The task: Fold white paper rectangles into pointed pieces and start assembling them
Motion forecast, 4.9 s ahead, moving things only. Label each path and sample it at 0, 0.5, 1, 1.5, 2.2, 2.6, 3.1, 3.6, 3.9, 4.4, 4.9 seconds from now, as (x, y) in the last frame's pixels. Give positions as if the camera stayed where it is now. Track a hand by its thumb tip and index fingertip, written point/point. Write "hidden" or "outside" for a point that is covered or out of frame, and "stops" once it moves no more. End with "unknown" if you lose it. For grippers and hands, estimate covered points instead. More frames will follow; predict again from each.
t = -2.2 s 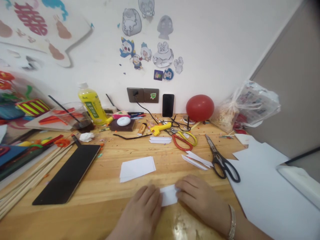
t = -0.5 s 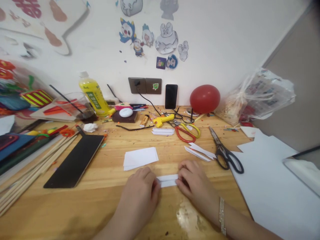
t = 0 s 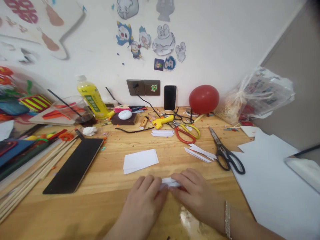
narrow folded white paper piece: (169, 183) (168, 183) (169, 183) (169, 184) (170, 182) (171, 192) (175, 192) (174, 197) (174, 195) (170, 189) (168, 194)
left hand: (161, 193)/(166, 190) (148, 205)/(157, 193) (153, 200)/(166, 193) (162, 187)/(162, 197) (159, 185)/(162, 186) (168, 192)/(170, 195) (167, 193)/(168, 203) (169, 198)/(167, 213) (168, 197)/(164, 214) (165, 192)/(163, 203) (165, 194)/(165, 204)
right hand: (173, 188)/(172, 192) (185, 186)/(175, 189) (185, 187)/(177, 189) (176, 183)/(174, 188) (179, 184)/(178, 181) (173, 191)/(171, 195) (175, 195)/(173, 198) (174, 196)/(173, 203) (175, 190)/(178, 202) (181, 183)/(183, 194) (179, 192)/(177, 199)

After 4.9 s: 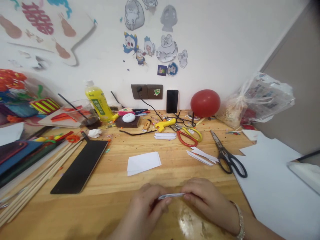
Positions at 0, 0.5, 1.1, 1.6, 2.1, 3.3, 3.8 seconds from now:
narrow folded white paper piece: (171, 195) (173, 196) (176, 200) (179, 204) (179, 206) (177, 198) (176, 193)
left hand: (168, 196)/(169, 206) (170, 198)/(173, 209) (171, 201)/(180, 199) (174, 210)/(179, 201) (170, 217)/(178, 204) (166, 202)/(165, 216) (167, 196)/(165, 214)
right hand: (182, 194)/(180, 201) (184, 193)/(179, 200) (179, 201)/(177, 206) (182, 204)/(179, 202) (181, 199)/(181, 205) (183, 200)/(186, 212) (186, 189)/(189, 201)

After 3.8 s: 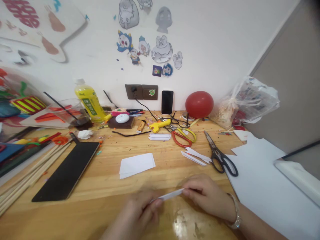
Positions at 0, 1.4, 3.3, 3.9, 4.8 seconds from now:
narrow folded white paper piece: (170, 195) (167, 198) (196, 156) stops
white paper rectangle: (138, 165) (138, 165) (165, 203) stops
left hand: (161, 198)/(159, 217) (156, 205)/(157, 208) unknown
right hand: (180, 190)/(183, 202) (182, 190)/(181, 198) (181, 205)/(169, 203) (182, 208)/(173, 207) (183, 209)/(172, 206)

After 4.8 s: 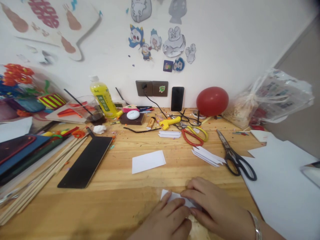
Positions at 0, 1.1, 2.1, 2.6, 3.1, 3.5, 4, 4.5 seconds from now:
right hand: (194, 208)/(183, 204) (196, 214)/(191, 202) (197, 194)/(198, 203) (196, 197)/(199, 204) (196, 194)/(197, 204) (196, 195)/(196, 203) (195, 195)/(195, 204) (192, 204)/(197, 197)

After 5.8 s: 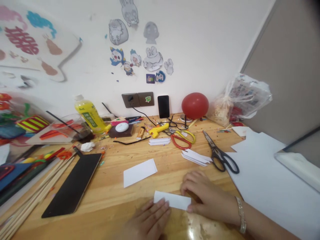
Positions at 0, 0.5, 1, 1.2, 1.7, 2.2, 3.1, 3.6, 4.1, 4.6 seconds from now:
white paper rectangle: (173, 201) (168, 202) (166, 211) (167, 213) (172, 199) (174, 201) (170, 193) (169, 192) stops
left hand: (164, 232)/(172, 213) (158, 225)/(169, 206) (162, 217)/(168, 215) (157, 220)/(167, 210) (168, 209)/(171, 208) (175, 219)/(176, 222) (167, 206)/(171, 210) (166, 203)/(170, 210) stops
right hand: (189, 211)/(186, 199) (182, 222)/(178, 208) (174, 230)/(172, 225) (176, 238)/(170, 225) (180, 206)/(180, 210) (183, 211)/(182, 213) (182, 204)/(182, 207) (179, 203)/(181, 206) stops

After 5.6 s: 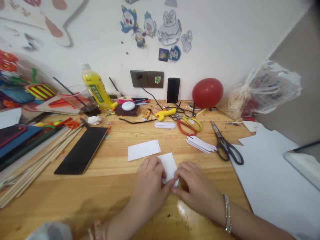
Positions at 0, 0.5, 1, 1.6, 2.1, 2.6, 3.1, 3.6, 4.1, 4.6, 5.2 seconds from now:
left hand: (171, 177)/(167, 179) (169, 180)/(167, 178) (166, 179)/(161, 170) (168, 178)/(163, 160) (158, 173)/(160, 159) (176, 193)/(175, 182) (173, 189)/(174, 180) (170, 183)/(174, 182) (169, 182)/(172, 185) (173, 182)/(174, 187) (171, 180)/(174, 184)
right hand: (176, 188)/(177, 184) (179, 173)/(178, 176) (175, 188)/(174, 171) (176, 179)/(174, 169) (183, 172)/(171, 173) (188, 170)/(177, 171) (181, 177)/(177, 181) (181, 174)/(177, 175) (181, 176)/(177, 178) (180, 184)/(180, 187) (182, 179)/(181, 183)

